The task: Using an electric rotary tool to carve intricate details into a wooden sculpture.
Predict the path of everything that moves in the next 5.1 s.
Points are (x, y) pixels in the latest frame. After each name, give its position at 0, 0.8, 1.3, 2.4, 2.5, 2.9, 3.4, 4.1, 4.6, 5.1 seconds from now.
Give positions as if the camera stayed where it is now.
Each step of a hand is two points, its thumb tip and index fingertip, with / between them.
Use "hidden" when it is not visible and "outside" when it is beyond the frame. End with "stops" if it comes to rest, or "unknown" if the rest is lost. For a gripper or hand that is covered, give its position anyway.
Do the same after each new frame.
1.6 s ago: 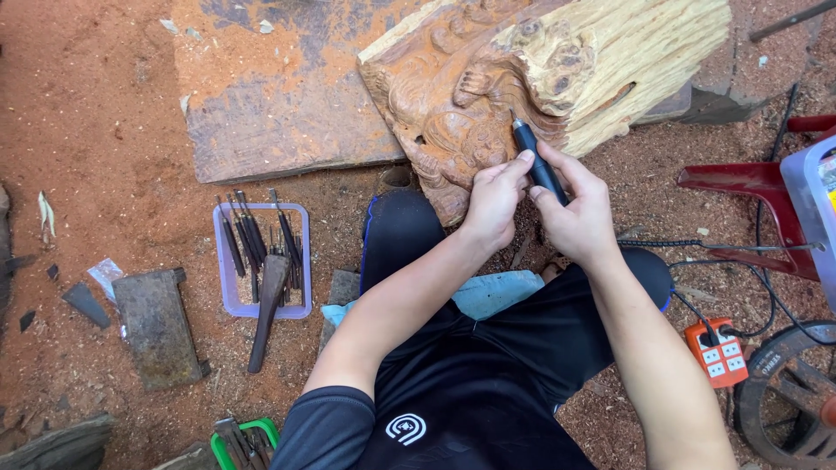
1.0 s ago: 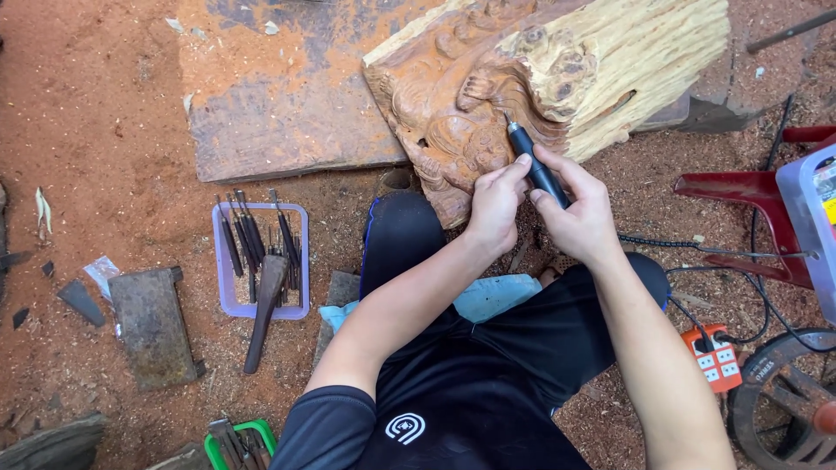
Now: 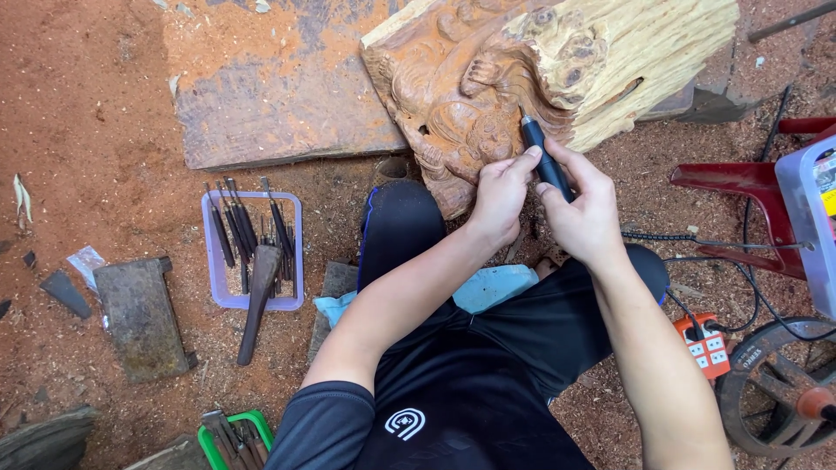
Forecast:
black rotary carving tool: (546, 161) (548, 156) (548, 163) (545, 168) (543, 171) (527, 158) (536, 158) (537, 158) (540, 165) (541, 164)
left hand: (544, 143)/(550, 158) (550, 140)/(554, 148) (552, 147)/(557, 156) (543, 153)/(548, 156) (545, 156)/(550, 159) (521, 152)/(529, 161) (533, 145)/(543, 152) (534, 144)/(544, 155) (541, 152)/(547, 156) (540, 150)/(548, 155)
right hand: (545, 184)/(547, 141) (549, 180)/(547, 136) (546, 185)/(544, 141) (546, 190)/(544, 148) (540, 199)/(543, 154) (530, 186)/(524, 143) (537, 186)/(535, 140) stops

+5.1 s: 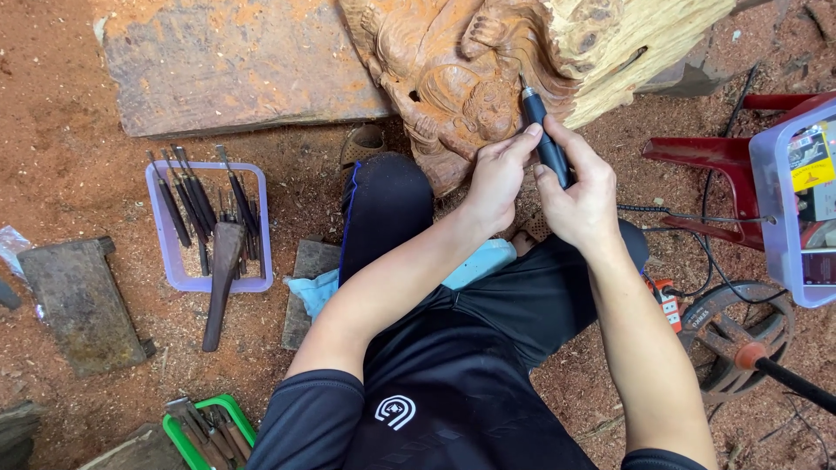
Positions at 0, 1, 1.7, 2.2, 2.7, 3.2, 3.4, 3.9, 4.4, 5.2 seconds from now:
black rotary carving tool: (546, 140) (558, 146) (558, 133) (557, 144) (559, 144) (560, 138) (558, 144) (561, 151) stops
left hand: (545, 124)/(551, 129) (556, 130)/(559, 137) (553, 120)/(557, 124) (556, 127)/(557, 131) (559, 130)/(559, 134) (560, 121)/(562, 126) (557, 129)/(560, 132) (556, 137)/(556, 142) (555, 144)/(555, 147) (552, 143)/(552, 148)
right hand: (545, 168)/(548, 118) (557, 171)/(553, 125) (558, 161)/(556, 111) (558, 170)/(554, 121) (560, 170)/(556, 122) (561, 166)/(558, 118) (561, 169)/(557, 121) (561, 176)/(556, 131) stops

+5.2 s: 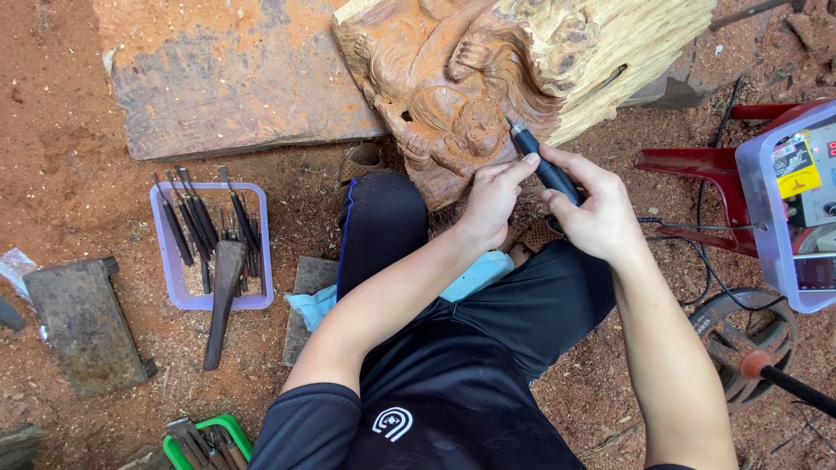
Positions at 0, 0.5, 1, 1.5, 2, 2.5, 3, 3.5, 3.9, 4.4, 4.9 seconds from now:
left hand: (538, 158)/(540, 162) (535, 148)/(540, 158) (536, 159)/(543, 159) (536, 159)/(542, 163) (551, 153)/(553, 156) (542, 139)/(551, 149) (543, 143)/(552, 148) (545, 152)/(553, 155) (541, 151)/(543, 153) (546, 146)/(546, 147) (541, 137)/(545, 139)

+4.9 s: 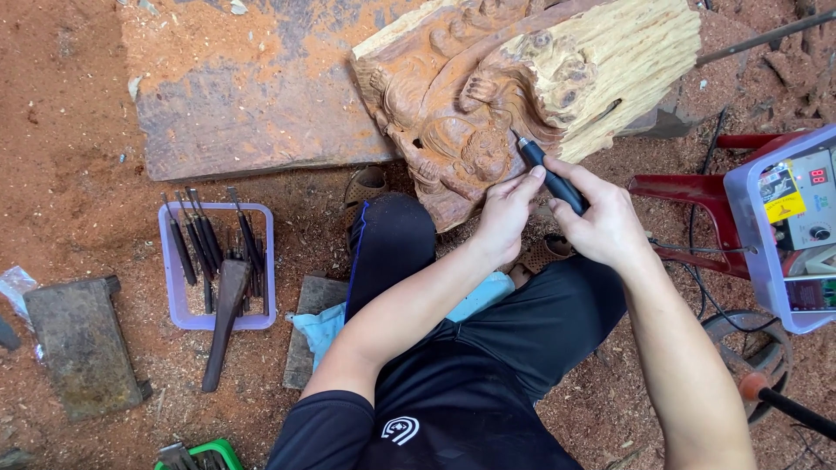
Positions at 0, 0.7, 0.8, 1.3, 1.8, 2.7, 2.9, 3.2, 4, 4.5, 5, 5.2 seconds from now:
black rotary carving tool: (553, 178) (555, 186) (555, 191) (556, 192) (556, 189) (548, 181) (547, 180) (530, 178) (538, 191) (538, 194) (542, 194) (535, 190)
left hand: (547, 164)/(549, 166) (550, 178)/(552, 178) (550, 182)/(553, 183) (551, 184)/(553, 184) (554, 180)/(557, 178) (548, 169)/(556, 173) (544, 167)/(550, 169) (530, 171)/(538, 177) (534, 189)/(540, 195) (535, 192)/(540, 193) (538, 193)/(544, 193) (531, 186)/(539, 187)
right hand: (554, 205)/(545, 159) (555, 214)/(546, 169) (556, 219)/(547, 175) (556, 219)/(547, 175) (557, 215)/(548, 171) (546, 208)/(544, 163) (544, 207)/(544, 161) (527, 205)/(533, 161) (533, 216)/(538, 174) (534, 221)/(539, 177) (537, 221)/(544, 176) (532, 215)/(537, 171)

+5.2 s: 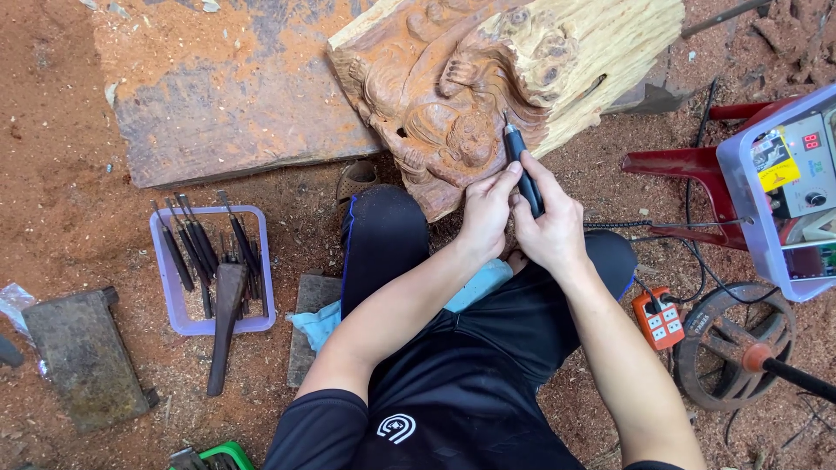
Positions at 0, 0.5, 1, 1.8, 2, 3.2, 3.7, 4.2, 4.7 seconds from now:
black rotary carving tool: (522, 171) (526, 175) (529, 179) (530, 180) (532, 182) (564, 227) (565, 235) (555, 250) (570, 253)
left hand: (520, 168)/(527, 168) (522, 174)/(528, 174) (523, 178)/(530, 178) (523, 179)/(530, 180) (526, 181)/(533, 183) (556, 211)/(574, 222) (556, 217)/(576, 227) (548, 229)/(568, 244) (576, 241)/(587, 248)
right hand: (521, 197)/(522, 151) (523, 203)/(523, 158) (526, 207)/(529, 162) (528, 207)/(531, 161) (530, 210)/(534, 164) (789, 316)/(771, 321) outside outside (818, 340)/(824, 335)

